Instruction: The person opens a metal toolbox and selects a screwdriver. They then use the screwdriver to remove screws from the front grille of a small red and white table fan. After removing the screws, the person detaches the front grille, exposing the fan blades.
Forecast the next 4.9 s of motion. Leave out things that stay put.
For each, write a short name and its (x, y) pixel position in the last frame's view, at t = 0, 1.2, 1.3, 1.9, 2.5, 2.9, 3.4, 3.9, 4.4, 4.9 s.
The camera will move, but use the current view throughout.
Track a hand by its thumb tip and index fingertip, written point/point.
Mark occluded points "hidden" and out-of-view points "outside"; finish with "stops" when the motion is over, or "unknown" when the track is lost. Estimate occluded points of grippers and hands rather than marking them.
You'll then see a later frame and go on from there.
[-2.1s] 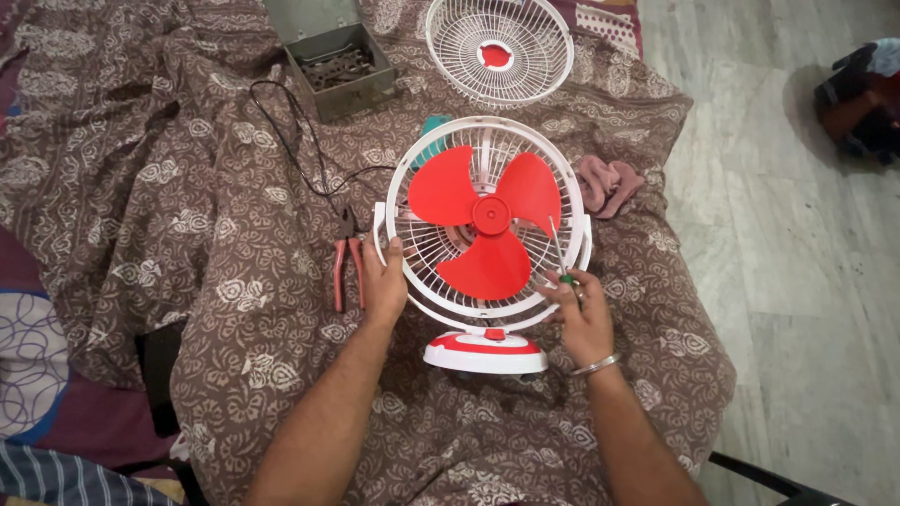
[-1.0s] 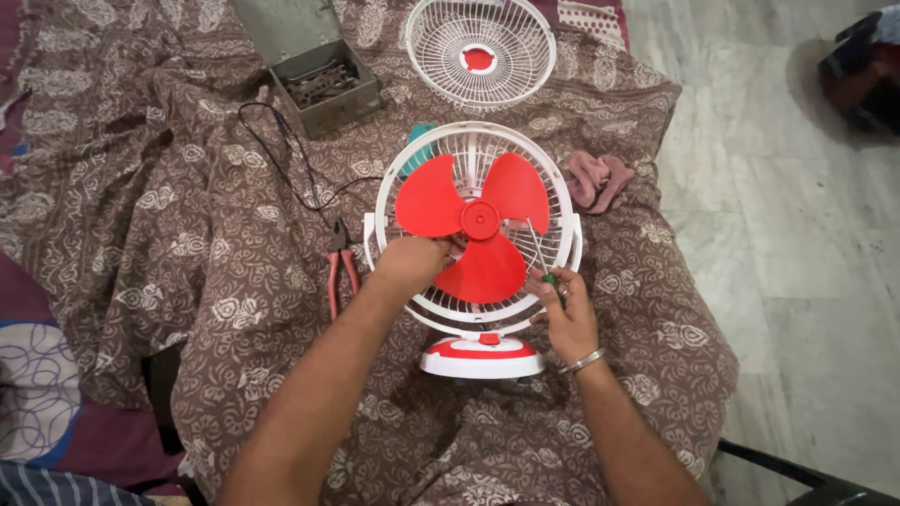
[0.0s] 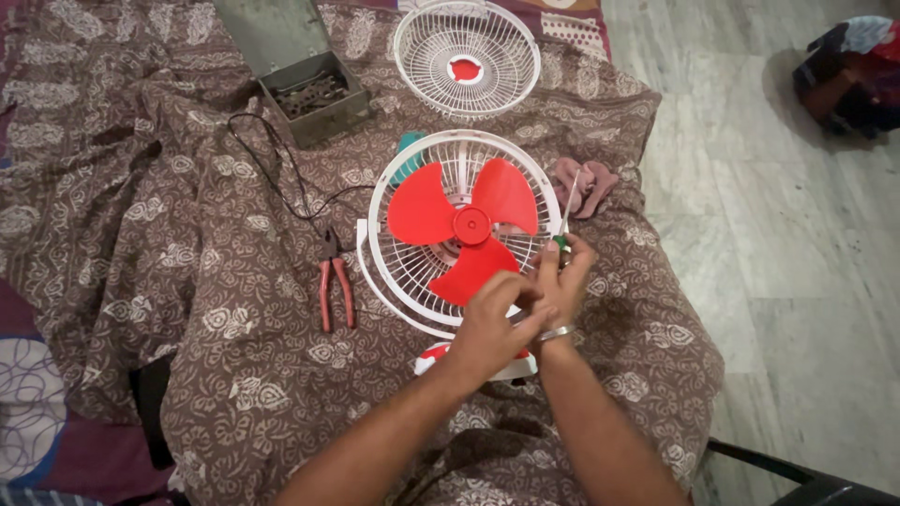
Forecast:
red and white table fan: (468, 240) (460, 236) (459, 237) (458, 238) (464, 240) (465, 240) (459, 238) (458, 238) (463, 230) (464, 165)
green-handled screwdriver: (562, 235) (570, 267) (563, 267) (510, 288) (514, 284) (527, 277) (533, 282) (547, 270) (589, 252) (578, 191)
left hand: (549, 313)/(533, 297) (451, 305)/(449, 276) (451, 309)/(456, 280) (447, 330)/(462, 282) (455, 314)/(453, 292) (448, 314)/(418, 244) (445, 317)/(412, 241) (443, 313)/(404, 242) (370, 253)/(367, 239) (379, 186)/(373, 177)
right hand: (554, 244)/(566, 236) (572, 282)/(584, 274) (568, 283)/(580, 275) (522, 304)/(528, 289) (524, 301)/(527, 290) (537, 296)/(541, 283) (544, 294)/(552, 283) (559, 289)/(567, 274) (544, 264)/(564, 264) (537, 201)/(558, 196)

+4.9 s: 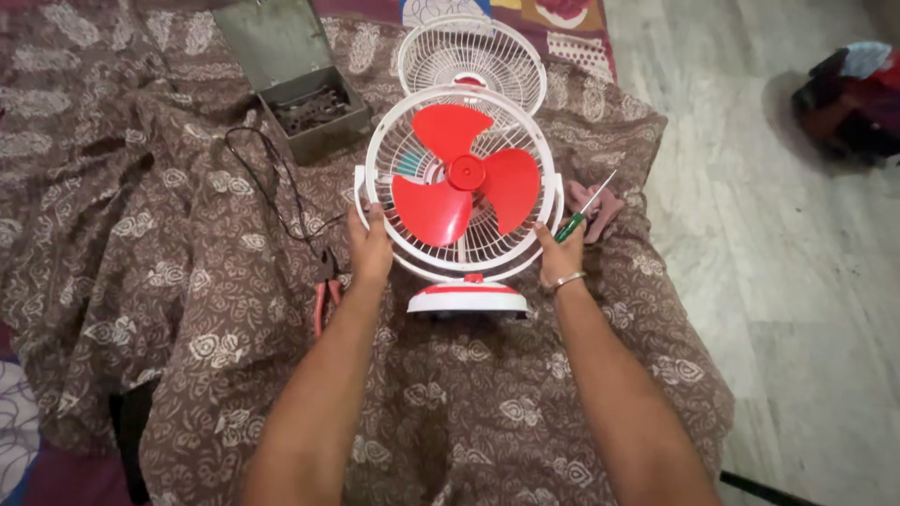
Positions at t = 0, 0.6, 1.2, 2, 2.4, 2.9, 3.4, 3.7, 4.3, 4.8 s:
green-handled screwdriver: (581, 214) (559, 268) (557, 270) (560, 271) (558, 269) (558, 263) (558, 275) stops
red-handled pliers: (328, 292) (328, 292) (328, 292) (328, 292) (328, 292) (333, 292) (356, 291) (431, 242) (500, 236) (555, 283)
left hand: (376, 208)/(370, 198) (423, 278)/(440, 278) (423, 289)/(443, 285) (424, 288)/(441, 283) (425, 289)/(442, 282) (358, 294)/(316, 266) (359, 268)/(362, 254) (445, 234)/(447, 229) (379, 153)/(369, 164) (382, 163)/(367, 156)
right hand: (539, 222)/(560, 217) (530, 281)/(533, 285) (528, 283)/(535, 290) (530, 284)/(535, 290) (533, 282)/(537, 284) (555, 277)/(553, 289) (499, 297)/(506, 278) (453, 308)/(468, 255) (494, 262)/(505, 261) (537, 282)/(547, 275)

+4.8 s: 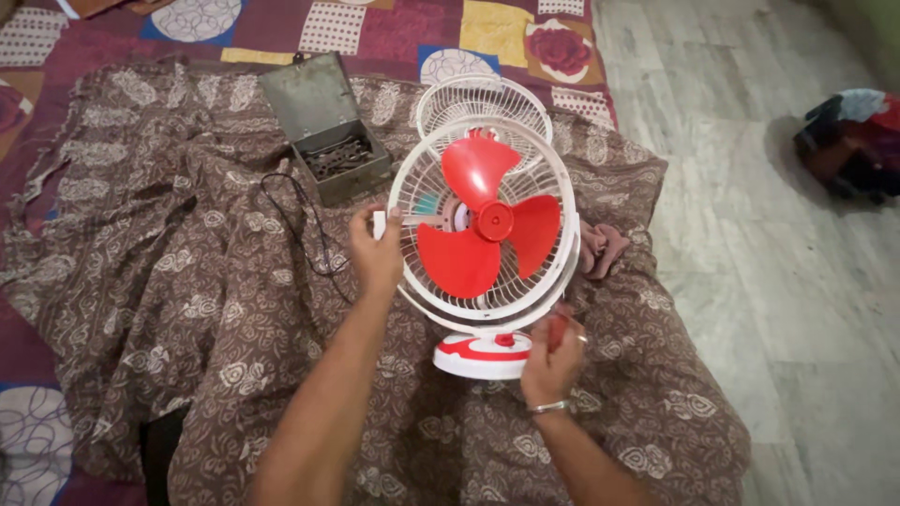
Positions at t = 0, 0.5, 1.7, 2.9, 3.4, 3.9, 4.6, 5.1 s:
red and white table fan: (488, 233) (486, 209) (490, 247) (497, 245) (491, 245) stops
red-handled pliers: (558, 323) (572, 298) (440, 333) (457, 339) (431, 335) (423, 327) stops
left hand: (396, 212)/(383, 206) (393, 222)/(372, 212) (365, 282)/(381, 261) (375, 290)/(370, 264) (368, 296)/(359, 281) stops
right hand: (542, 323)/(552, 316) (551, 317)/(546, 314) (441, 368)/(439, 358) (458, 368)/(459, 352) (436, 369)/(436, 346) (427, 361)/(433, 346) (423, 358)/(426, 349) (426, 359)/(433, 357)

